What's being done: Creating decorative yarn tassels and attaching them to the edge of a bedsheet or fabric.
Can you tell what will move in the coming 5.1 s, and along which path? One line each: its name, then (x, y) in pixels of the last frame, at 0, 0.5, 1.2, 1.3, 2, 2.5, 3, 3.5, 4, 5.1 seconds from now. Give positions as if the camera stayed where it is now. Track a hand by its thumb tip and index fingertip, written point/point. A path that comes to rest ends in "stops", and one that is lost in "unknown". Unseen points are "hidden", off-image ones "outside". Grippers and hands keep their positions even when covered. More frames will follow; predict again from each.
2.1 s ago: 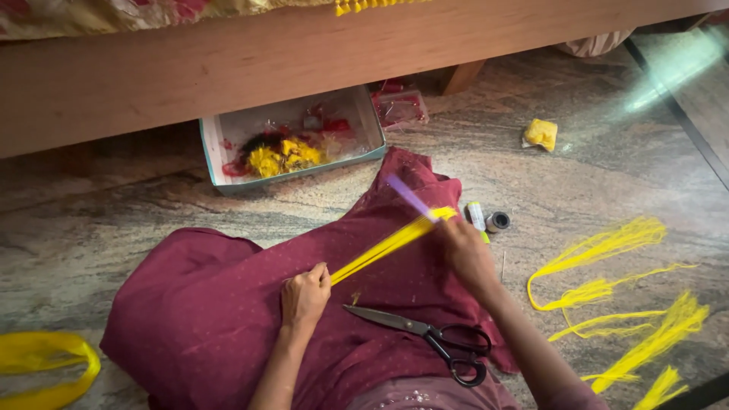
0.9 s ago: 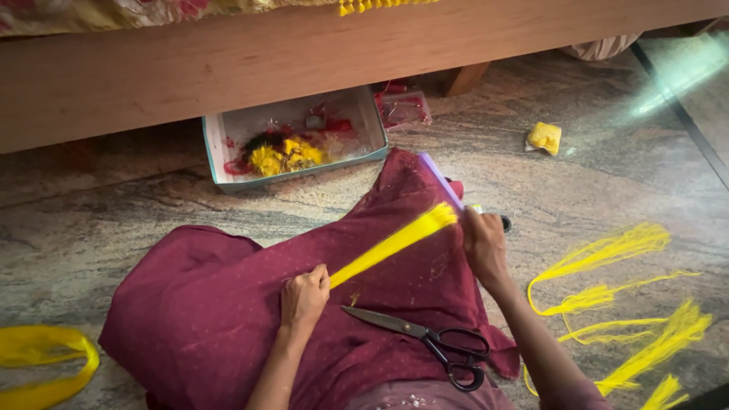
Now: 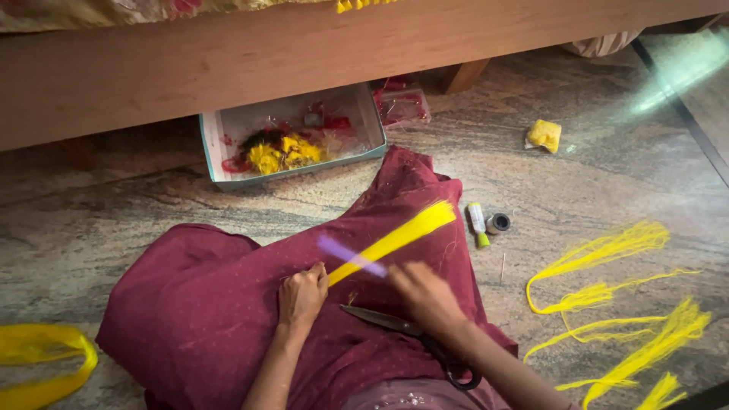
purple comb: (359, 260) (437, 214) (404, 252) (422, 240) (513, 227) (386, 257) (435, 217) (459, 213) (487, 320) (471, 279)
yellow thread bundle: (392, 241) (390, 241) (392, 242) (392, 243) (390, 240) (391, 243) (389, 241) (391, 240) (390, 251) (382, 176)
left hand: (322, 268)/(319, 273) (322, 269)/(319, 273) (322, 269)/(319, 276) (322, 270)/(319, 277) (320, 270)/(318, 270) (319, 270)/(318, 254) (319, 269)/(318, 258) (319, 269)/(318, 259) (322, 253)/(321, 253) (310, 37)/(315, 33)
right hand: (415, 277)/(399, 263) (460, 249)/(459, 234) (448, 281)/(433, 257) (465, 273)/(447, 251) (527, 232)/(518, 227) (403, 267)/(393, 253) (444, 233)/(445, 226) (467, 231)/(472, 226) (472, 256)/(475, 256) (361, 86)/(358, 84)

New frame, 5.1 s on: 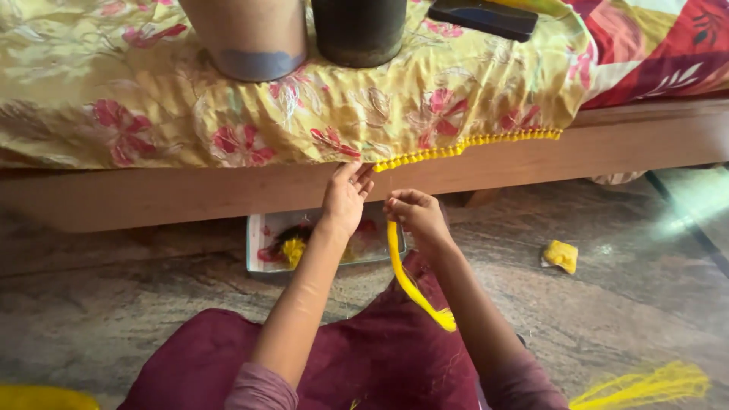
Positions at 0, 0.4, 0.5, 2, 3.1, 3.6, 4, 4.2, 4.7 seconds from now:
yellow thread bundle: (404, 280) (403, 276) (403, 276) (381, 228) (372, 230) (369, 231) (380, 230) stops
left hand: (355, 164)/(359, 159) (370, 166)/(371, 165) (368, 167)/(369, 165) (356, 164)/(355, 176) (346, 164)/(354, 164) (355, 163)/(358, 170) stops
right hand: (393, 201)/(391, 198) (392, 197)/(390, 195) (392, 196)/(390, 194) (370, 181)/(368, 178) stops

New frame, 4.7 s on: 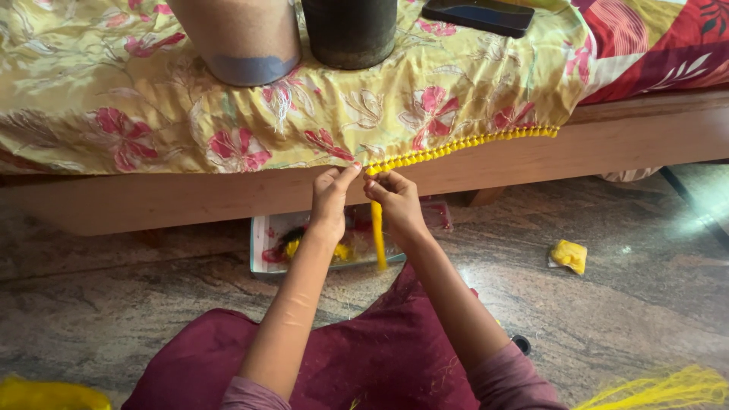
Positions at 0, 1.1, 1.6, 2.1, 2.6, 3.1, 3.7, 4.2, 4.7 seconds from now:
yellow thread bundle: (378, 233) (370, 224) (375, 227) (390, 220) (394, 211) (386, 209) (388, 135) (394, 103) (401, 90)
left hand: (354, 167)/(356, 175) (358, 166)/(363, 168) (380, 175)/(378, 161) (384, 163)/(395, 160) (382, 164)/(394, 161) (373, 168)/(395, 159) (367, 173)/(387, 164) (364, 176)/(383, 169) (374, 176)/(383, 171)
right hand: (369, 182)/(366, 180) (384, 177)/(392, 166) (385, 164)/(386, 158) (395, 141)/(396, 136) (395, 135)/(394, 133) (404, 129)/(405, 125) outside unknown

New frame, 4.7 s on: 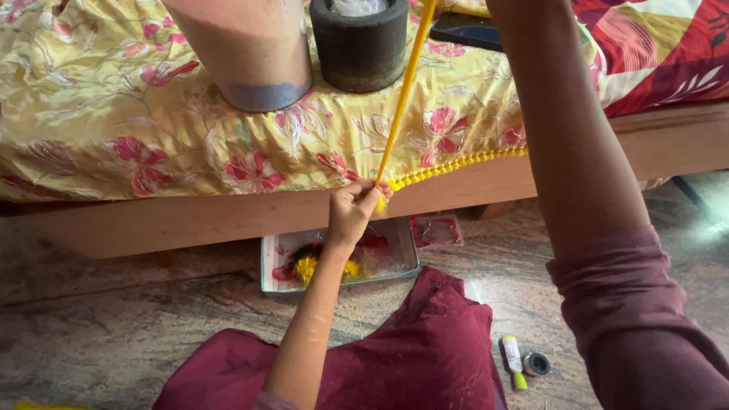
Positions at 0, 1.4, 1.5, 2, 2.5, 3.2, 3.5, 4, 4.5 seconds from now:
purple comb: (499, 385) hidden hidden hidden hidden (496, 389) (521, 382) (464, 231) (439, 192)
yellow thread bundle: (402, 105) (372, 241) (373, 241) (378, 230) (378, 220) (378, 225) (374, 227) stops
left hand: (378, 189)/(386, 183) (364, 187)/(348, 193) (365, 187)/(351, 193) (363, 187)/(372, 190) (370, 182)/(376, 183) (372, 182)/(380, 185) (368, 183)/(375, 187) (368, 180)/(375, 183) (367, 179)/(373, 179)

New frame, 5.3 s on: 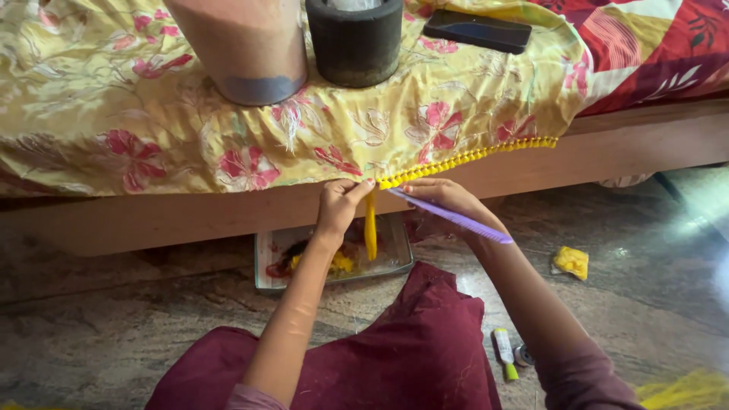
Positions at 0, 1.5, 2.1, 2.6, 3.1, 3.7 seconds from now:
purple comb: (451, 216) (434, 343) stops
yellow thread bundle: (370, 223) (374, 234) (371, 250) (378, 229) stops
left hand: (370, 182)/(371, 194) (372, 193)/(378, 198) (376, 208)/(365, 195) (375, 189)/(380, 191) (384, 199)/(364, 182) (378, 188)/(384, 194)
right hand: (410, 194)/(400, 192) (374, 204)/(364, 205) (372, 192)/(367, 201) (376, 200)/(368, 199) (379, 191)/(372, 193) (381, 197)/(369, 201)

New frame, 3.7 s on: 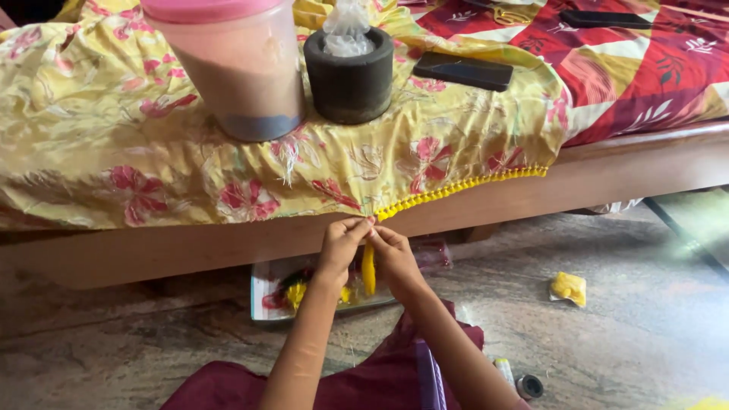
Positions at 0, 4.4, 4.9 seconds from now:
left hand: (369, 221)/(375, 226) (358, 217)/(361, 217) (361, 222)/(364, 222)

